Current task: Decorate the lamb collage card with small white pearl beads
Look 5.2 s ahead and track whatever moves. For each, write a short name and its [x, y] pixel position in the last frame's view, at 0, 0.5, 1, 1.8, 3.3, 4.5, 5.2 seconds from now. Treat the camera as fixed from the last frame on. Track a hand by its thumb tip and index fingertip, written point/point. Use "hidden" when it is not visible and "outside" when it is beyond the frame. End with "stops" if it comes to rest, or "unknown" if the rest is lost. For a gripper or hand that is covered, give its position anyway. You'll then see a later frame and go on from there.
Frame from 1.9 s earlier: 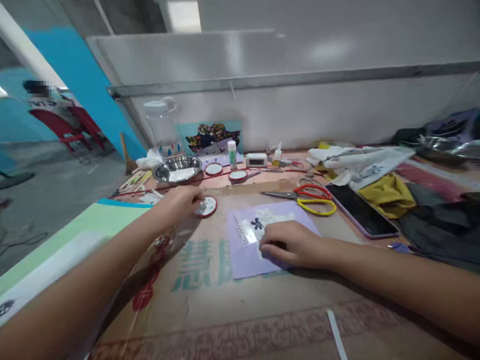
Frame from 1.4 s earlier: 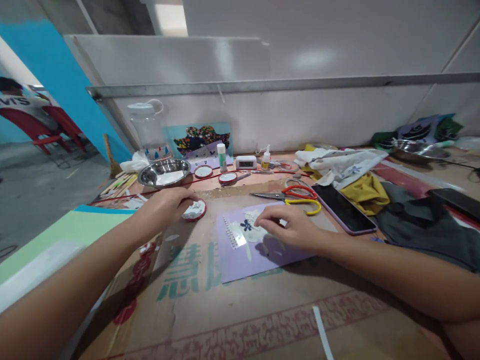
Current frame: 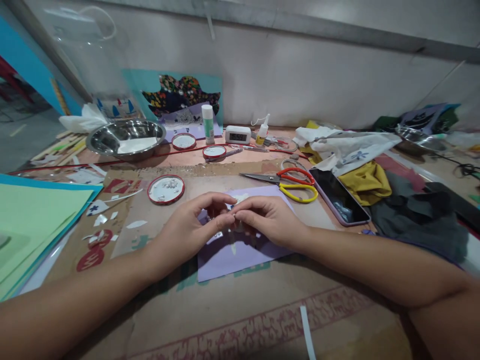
small white pearl bead: [232, 212] [235, 215] [233, 215] [232, 223] [229, 215] [229, 207] hidden
left hand: [234, 215]/[234, 206] [233, 218]/[234, 220] [231, 216]/[233, 222] [229, 223]/[232, 237] [227, 216]/[224, 233] [227, 210]/[225, 225] [231, 217]/[235, 220]
right hand: [234, 216]/[230, 221] [232, 218]/[237, 220] [233, 218]/[236, 224] [233, 224]/[238, 222] [236, 217]/[232, 217] [233, 205]/[228, 204] [233, 210]/[226, 205]

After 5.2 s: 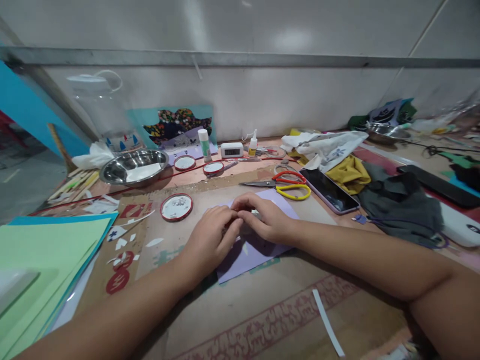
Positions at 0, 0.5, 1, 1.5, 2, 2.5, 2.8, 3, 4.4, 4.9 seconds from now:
left hand: [240, 221]/[243, 224] [237, 217]/[240, 222] [234, 217]/[239, 223] [232, 220]/[236, 229] [232, 216]/[237, 224] [232, 210]/[235, 215] [233, 211]/[236, 218] [234, 213]/[237, 215] [231, 218]/[234, 225] [233, 216]/[234, 227]

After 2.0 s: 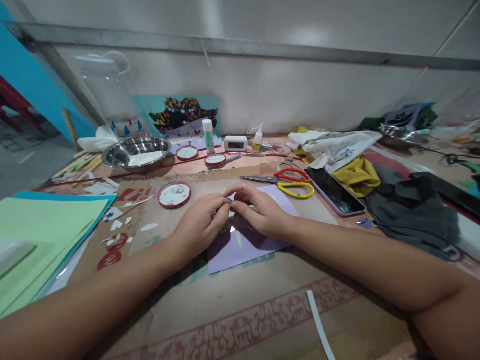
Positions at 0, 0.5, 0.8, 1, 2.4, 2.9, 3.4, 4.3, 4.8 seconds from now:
right hand: [233, 204]/[225, 197] [234, 200]/[236, 199] [233, 199]/[233, 199] [233, 201]/[235, 199] [233, 205]/[232, 202] stops

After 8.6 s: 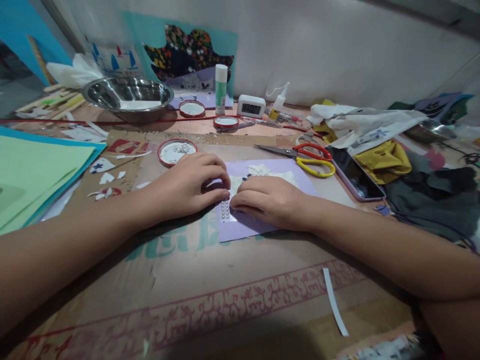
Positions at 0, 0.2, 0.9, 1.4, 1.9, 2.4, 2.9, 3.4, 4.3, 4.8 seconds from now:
left hand: [230, 192]/[228, 189] [231, 193]/[228, 189] [230, 194]/[227, 189] [231, 194]/[228, 189] [231, 193]/[228, 188] [228, 191]/[225, 189] [165, 132]/[172, 134] [167, 154]/[169, 162] [174, 160]/[171, 168] [186, 169]/[184, 173]
right hand: [238, 206]/[233, 207] [239, 206]/[233, 208] [243, 204]/[236, 212] [246, 215]/[240, 220] [247, 211]/[241, 218] [245, 224]/[242, 229] [252, 200]/[242, 206] [251, 199]/[241, 205] [247, 202]/[237, 207] [246, 202]/[236, 208]

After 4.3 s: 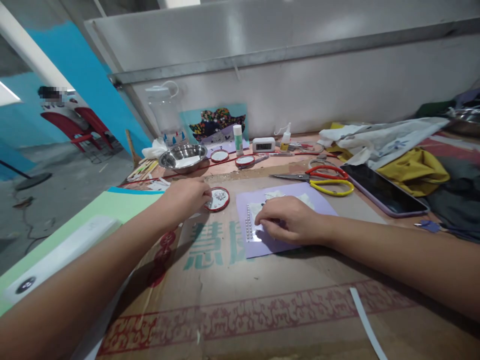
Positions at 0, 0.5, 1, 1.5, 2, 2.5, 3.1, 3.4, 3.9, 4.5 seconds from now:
left hand: [210, 196]/[208, 202] [218, 202]/[217, 205] [217, 203]/[217, 207] [215, 198]/[214, 201] [212, 197]/[214, 201] [219, 204]/[216, 207] [256, 205]/[256, 206] [256, 210]/[254, 211] [255, 211]/[256, 214] [251, 215]/[253, 224]
right hand: [264, 223]/[257, 229] [262, 223]/[257, 230] [262, 225]/[255, 230] [262, 225]/[255, 229] [261, 225]/[254, 229] [262, 225]/[255, 229] [259, 204]/[258, 212] [259, 210]/[257, 216] [256, 210]/[262, 215] [258, 213]/[261, 223]

